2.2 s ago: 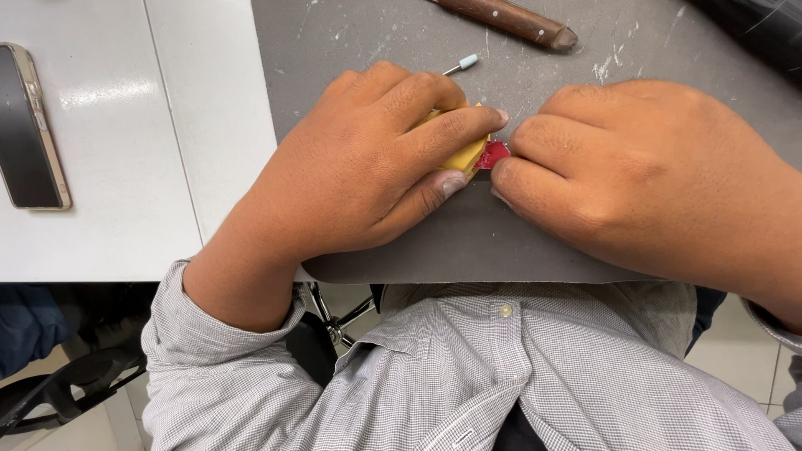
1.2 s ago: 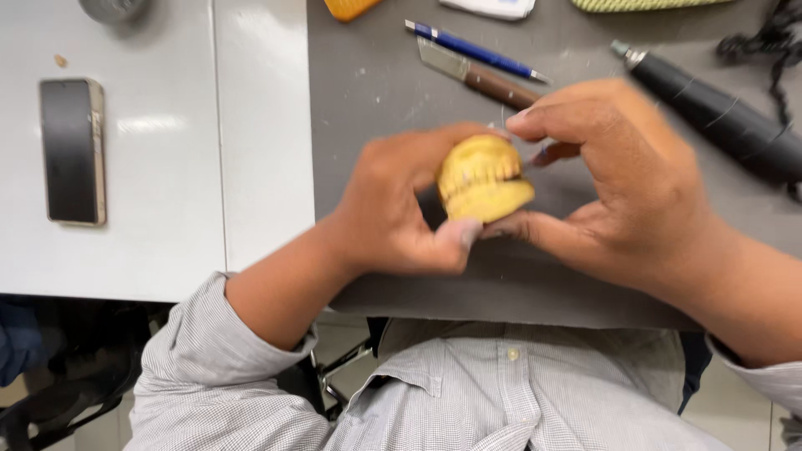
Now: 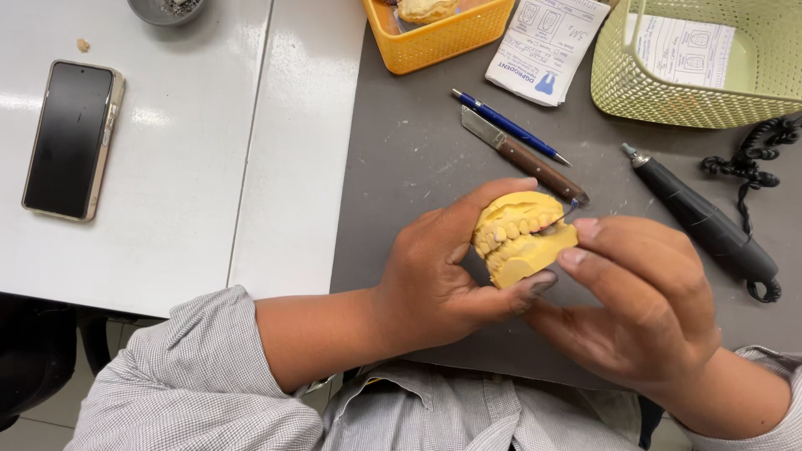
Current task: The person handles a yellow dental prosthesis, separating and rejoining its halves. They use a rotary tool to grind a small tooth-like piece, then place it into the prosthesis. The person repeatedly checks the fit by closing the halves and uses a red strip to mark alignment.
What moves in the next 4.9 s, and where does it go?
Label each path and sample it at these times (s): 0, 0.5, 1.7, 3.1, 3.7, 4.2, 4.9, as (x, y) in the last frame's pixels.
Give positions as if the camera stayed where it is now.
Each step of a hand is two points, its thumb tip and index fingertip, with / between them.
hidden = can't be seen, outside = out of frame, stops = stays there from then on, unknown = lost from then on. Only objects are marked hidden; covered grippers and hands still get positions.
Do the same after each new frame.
yellow upper dental cast with palate: (516, 217) (530, 227) (539, 274) (534, 285) (533, 273) (529, 240) (511, 237)
yellow horseshoe-shaped lower dental cast: (533, 257) (570, 257) (603, 251) (593, 252) (587, 255) (589, 231) (649, 226)
red and blue articulating paper strip: (563, 215) (572, 222) (566, 287) (563, 307) (558, 277) (551, 233) (530, 190)
small tooth-like crown: hidden hidden (571, 269) (567, 280) (563, 265) (552, 226) (606, 208)
left hand: (546, 285)/(524, 191) (517, 267)/(533, 186) (542, 320)/(550, 210) (543, 323)/(553, 225) (535, 323)/(547, 211) (544, 291)/(537, 181) (501, 235)/(516, 210)
right hand: (522, 285)/(577, 254) (548, 283)/(592, 226) (595, 327)/(607, 266) (591, 328)/(606, 273) (584, 318)/(602, 275) (589, 265)/(590, 227) (670, 197)/(613, 187)

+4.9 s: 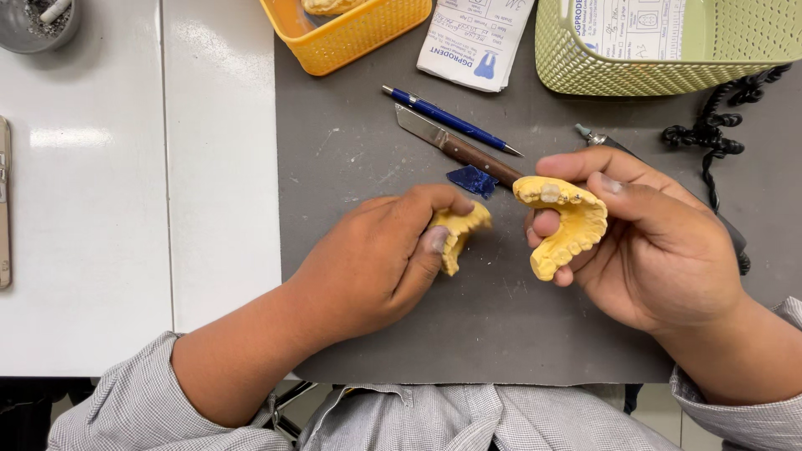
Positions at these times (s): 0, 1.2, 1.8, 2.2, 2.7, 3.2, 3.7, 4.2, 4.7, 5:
yellow upper dental cast with palate: (459, 231) (462, 250) stops
yellow horseshoe-shaped lower dental cast: (576, 222) (487, 247) (529, 209) stops
small tooth-like crown: (550, 193) (473, 254) (474, 259) (481, 260) (484, 258) (444, 246) (440, 254) (479, 276) (481, 284) (484, 284)
black rotary tool: (614, 150) (614, 150) (614, 150) (614, 150) (614, 150) (667, 187) (657, 183) (570, 266) (546, 265) (547, 264)
left hand: (443, 232)/(457, 203) (467, 263)/(457, 259) (463, 260)/(464, 245) (471, 271)/(470, 254) (475, 274)/(474, 247) (432, 260)/(428, 248) (431, 266)/(425, 247) (469, 295)/(461, 271) (472, 301)/(462, 274) (473, 301)/(465, 277)
right hand: (615, 175)/(553, 170) (508, 235)/(499, 220) (517, 254)/(517, 215) (504, 260)/(491, 261) (511, 251)/(492, 254) (624, 215)/(688, 156) (663, 200)/(621, 177) (480, 296)/(568, 242) (483, 294)/(564, 244) (475, 294)/(557, 238)

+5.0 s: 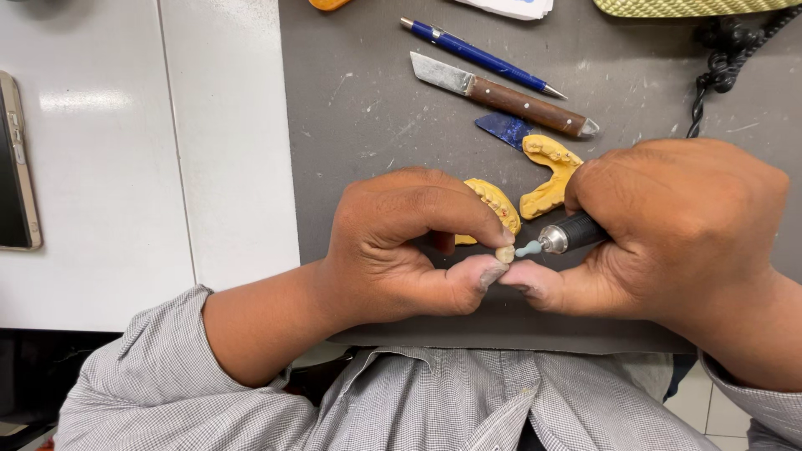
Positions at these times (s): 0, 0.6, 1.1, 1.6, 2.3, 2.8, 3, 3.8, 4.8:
right hand: (495, 265)/(591, 203) (512, 266)/(586, 211) (492, 269)/(576, 208) (497, 271)/(577, 211) (501, 268)/(580, 212) (497, 269)/(584, 213) stops

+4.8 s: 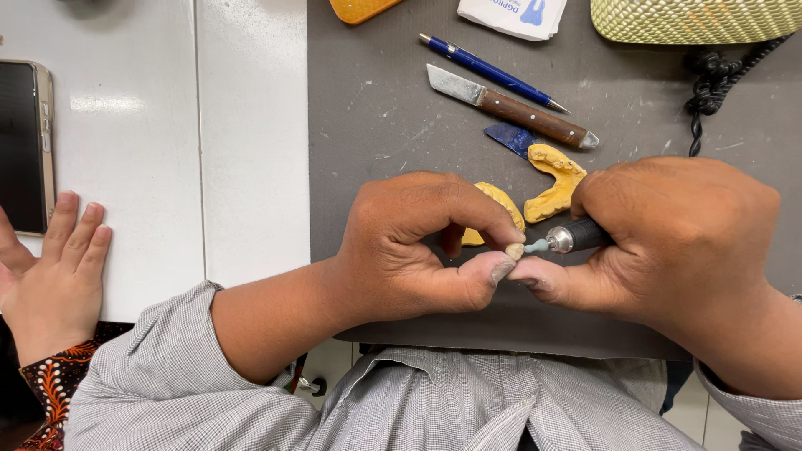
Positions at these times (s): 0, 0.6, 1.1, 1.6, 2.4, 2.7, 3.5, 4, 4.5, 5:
right hand: (506, 267)/(595, 214) (510, 267)/(603, 222) (512, 269)/(614, 233) (510, 262)/(606, 223) (508, 264)/(604, 222) (511, 268)/(608, 225) (505, 272)/(593, 219) (504, 270)/(593, 222) (509, 274)/(598, 225) (505, 275)/(601, 228)

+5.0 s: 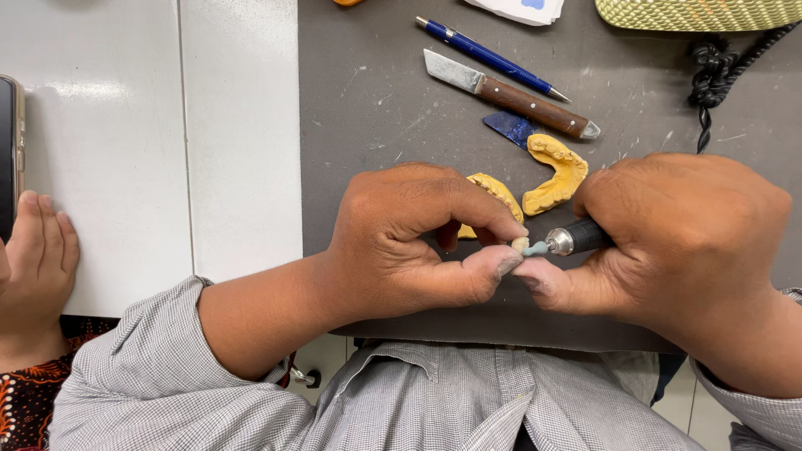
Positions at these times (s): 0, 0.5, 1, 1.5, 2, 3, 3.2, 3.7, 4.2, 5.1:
small tooth-like crown: (520, 244) (518, 245) (518, 246) (519, 243) (516, 241) (515, 243) (514, 241) (474, 199) (491, 220) (517, 248)
black rotary tool: (586, 236) (584, 234) (583, 234) (583, 234) (584, 232) (585, 233) (580, 237) (663, 109) (604, 213) (598, 227)
left hand: (509, 263)/(496, 239) (506, 261)/(497, 239) (508, 264)/(502, 236) (509, 259)/(502, 233) (507, 256)/(495, 234) (508, 261)/(494, 240) (507, 256)/(493, 236) (463, 211)/(468, 199) (471, 228)/(479, 221) (506, 261)/(499, 251)
right hand: (505, 270)/(602, 222) (506, 267)/(602, 222) (503, 268)/(600, 216) (505, 263)/(600, 216) (512, 262)/(608, 220) (503, 264)/(600, 218) (509, 262)/(598, 220) (646, 131)/(682, 96) (549, 236)/(582, 183) (531, 259)/(622, 225)

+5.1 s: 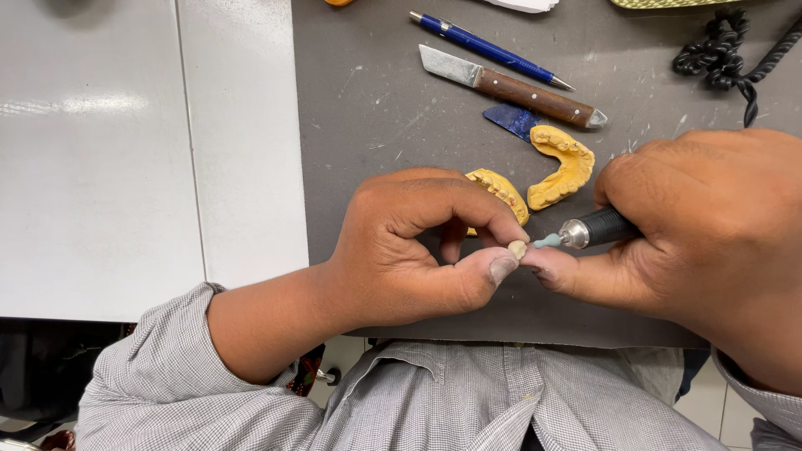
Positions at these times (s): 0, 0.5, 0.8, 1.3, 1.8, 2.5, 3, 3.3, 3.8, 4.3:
small tooth-like crown: (518, 249) (519, 248) (518, 249) (519, 252) (520, 250) (467, 173) (502, 200) (588, 145) (597, 154) (654, 74)
black rotary tool: (605, 227) (600, 227) (597, 228) (599, 230) (599, 232) (671, 57) outside outside outside hidden
left hand: (506, 262)/(500, 253) (506, 262)/(501, 250) (505, 264)/(501, 252) (505, 268)/(500, 255) (508, 266)/(503, 252) (450, 179)/(468, 165) (487, 187)/(501, 171) (471, 234)/(490, 182) (443, 271)/(497, 191) (508, 244)/(524, 173)
right hand: (536, 261)/(627, 223) (527, 254)/(636, 225) (527, 261)/(628, 222) (527, 267)/(625, 222) (519, 274)/(627, 225) (675, 98)/(725, 52) (510, 228)/(525, 214) (590, 153)/(612, 124) (616, 152)/(616, 121) (668, 89)/(670, 66)

